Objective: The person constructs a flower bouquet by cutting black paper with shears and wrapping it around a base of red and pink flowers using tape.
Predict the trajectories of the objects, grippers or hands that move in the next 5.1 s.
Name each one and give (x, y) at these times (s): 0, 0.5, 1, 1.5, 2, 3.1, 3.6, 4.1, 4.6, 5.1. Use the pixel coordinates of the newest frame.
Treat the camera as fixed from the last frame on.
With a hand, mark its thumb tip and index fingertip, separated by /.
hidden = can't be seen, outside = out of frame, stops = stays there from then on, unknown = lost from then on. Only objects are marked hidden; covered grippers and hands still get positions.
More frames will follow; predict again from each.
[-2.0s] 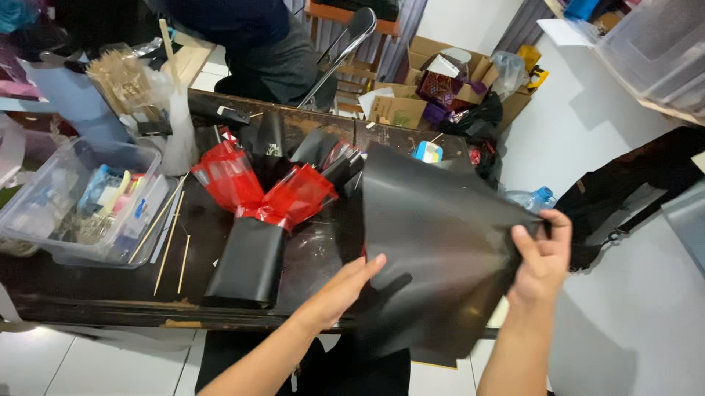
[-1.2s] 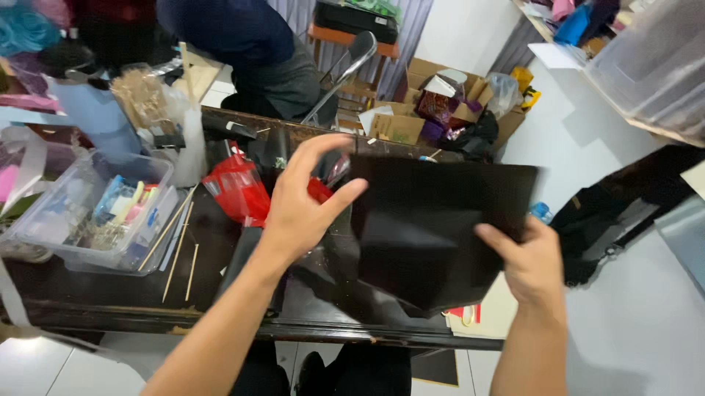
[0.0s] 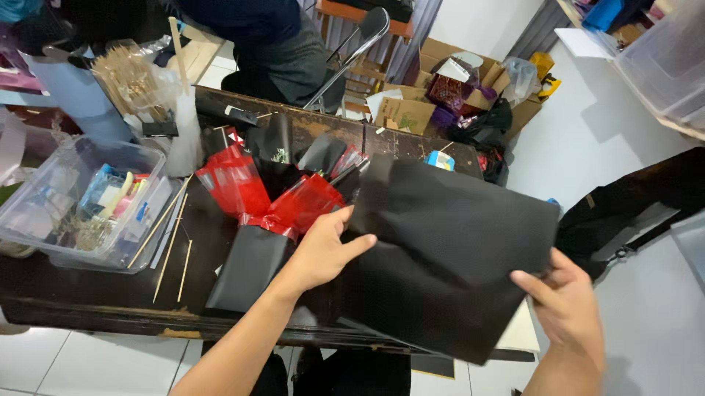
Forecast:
black wrapping paper sheet: (443, 255) (424, 243) (416, 234) (399, 280) (372, 289) (419, 245) (419, 244) (408, 254) (274, 245) (273, 228)
flat red cellophane sheet: (463, 317) (463, 317) (463, 317) (463, 317) (463, 317) (463, 317) (463, 317) (463, 317) (463, 317) (428, 286)
left hand: (375, 242)/(384, 225) (349, 234)/(314, 243) (338, 234)/(325, 250) (307, 211)/(312, 194) (378, 211)/(375, 214) (344, 243)/(358, 230) (337, 247)/(350, 225) (310, 246)/(323, 246) (188, 248)/(204, 242) (201, 262)/(200, 253)
right hand: (518, 281)/(520, 246) (498, 263)/(501, 230) (472, 258)/(475, 238) (471, 285)/(469, 255) (446, 287)/(446, 285) (488, 258)/(484, 248) (485, 260)/(483, 244) (510, 262)/(513, 256) (485, 329)/(483, 334) (459, 310)/(473, 305)

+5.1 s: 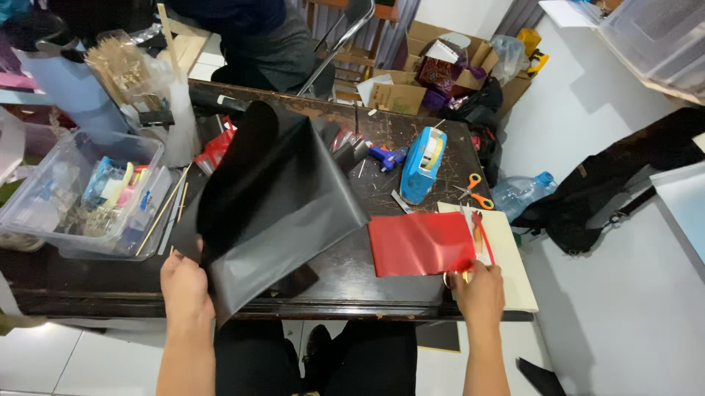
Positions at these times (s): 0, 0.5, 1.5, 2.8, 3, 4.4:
black wrapping paper sheet: (270, 209) (239, 190) (256, 186) (273, 221) (286, 232) (343, 201)
gold-handled shears: (465, 253) (463, 251) (378, 289) (386, 270) (389, 266) (439, 248)
flat red cellophane sheet: (421, 243) (394, 229) stops
left hand: (203, 245)/(201, 236) (183, 239)/(170, 275) (176, 204)/(185, 199) (181, 237)/(183, 222) (206, 247)/(179, 230) (264, 187)/(247, 211)
right hand: (455, 276)/(468, 272) (460, 281)/(476, 288) (402, 325)/(376, 341) (436, 296)/(393, 341) (441, 286)/(388, 327) (475, 259)/(432, 268)

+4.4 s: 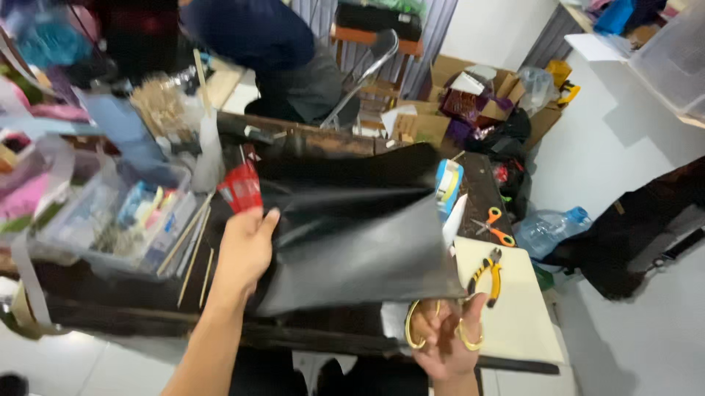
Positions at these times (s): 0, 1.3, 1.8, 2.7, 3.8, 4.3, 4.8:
black wrapping paper sheet: (350, 233) (315, 262) (305, 247) (330, 284) (409, 197) (369, 189) (355, 191)
gold-handled shears: (446, 288) (453, 190) (484, 276) stops
left hand: (275, 217)/(257, 240) (226, 253)/(232, 259) (234, 248)/(221, 278) (238, 259)/(258, 255) (396, 228)/(398, 248) (357, 229)/(354, 251) (343, 230)/(338, 250)
right hand: (485, 302)/(438, 309) (468, 209)/(445, 239) (480, 300)/(487, 300) (413, 271)/(416, 252) (403, 243)/(404, 232) (370, 240)/(376, 230) (346, 256)/(350, 227)

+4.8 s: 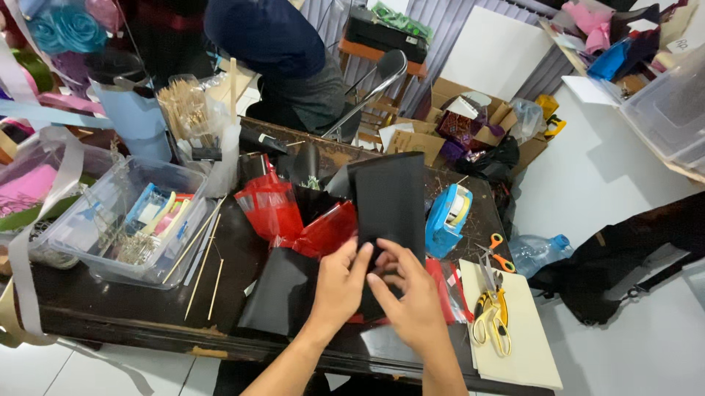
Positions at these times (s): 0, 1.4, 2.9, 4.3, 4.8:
black wrapping paper sheet: (388, 215) (418, 256) (279, 151) (342, 217) (383, 251)
gold-handled shears: (490, 308) (490, 308) (419, 349) (426, 328) (457, 327)
left hand: (372, 253)/(365, 273) (384, 267)/(392, 257) (261, 181)/(277, 194) (313, 234)/(306, 259) (348, 256)/(342, 277)
right hand: (376, 280)/(381, 251) (398, 298)/(407, 286) outside (451, 352)/(423, 382) (462, 342)/(430, 372)

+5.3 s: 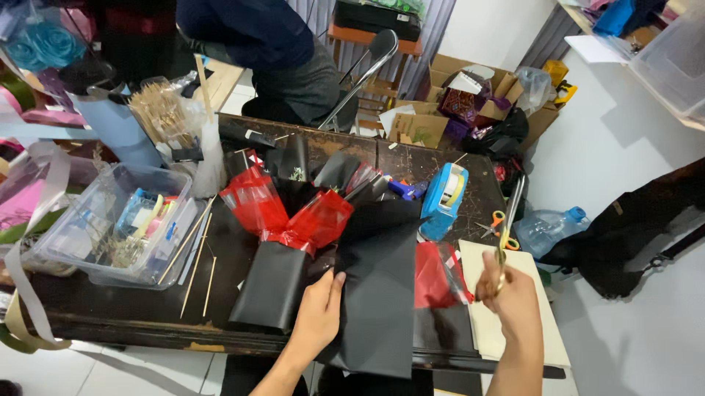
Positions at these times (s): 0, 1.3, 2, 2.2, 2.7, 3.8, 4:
black wrapping paper sheet: (374, 291) (427, 251) (453, 251) (440, 274) (421, 271) (380, 282) (343, 275)
black wrapping paper sheet: hidden (383, 239) (356, 237) stops
gold-handled shears: (502, 247) (461, 260) stops
left hand: (343, 281)/(335, 301) (384, 258)/(377, 278) (416, 261)/(407, 248) (425, 268)/(426, 273) (409, 269)/(393, 261) (360, 262)/(354, 259) (326, 263)/(306, 273)
right hand: (491, 256)/(485, 293) (460, 269)/(461, 272) (503, 261)/(500, 258) (488, 269)/(486, 266) (458, 283)/(459, 278) (419, 277)/(423, 267) (400, 275)/(399, 281)

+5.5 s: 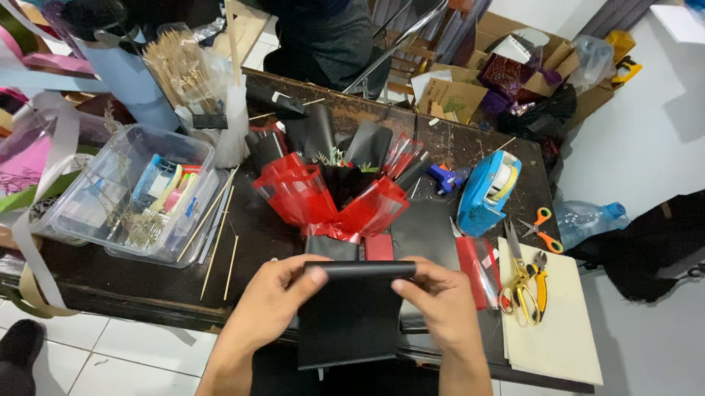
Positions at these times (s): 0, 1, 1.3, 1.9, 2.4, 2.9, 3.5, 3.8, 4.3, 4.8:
black wrapping paper sheet: (350, 311) (327, 293) (328, 291) (323, 295) (332, 286) (330, 281) (330, 290) (332, 288) (325, 285) (327, 286)
left hand: (321, 276)/(334, 275) (303, 247)/(296, 233) (308, 243)/(297, 234) (305, 248)/(304, 244) (306, 238)/(301, 233) (305, 237)/(306, 237) (302, 244)/(299, 239) (305, 244)/(302, 231) (299, 243)/(303, 237) (293, 234)/(300, 236)
right hand: (397, 289)/(399, 280) (367, 253)/(382, 249) (366, 252)/(378, 247) (365, 258)/(369, 254) (365, 243)/(366, 244) (364, 240)/(363, 242) (375, 249)/(375, 247) (377, 252)/(384, 238) (360, 253)/(364, 244) (374, 242)/(374, 240)

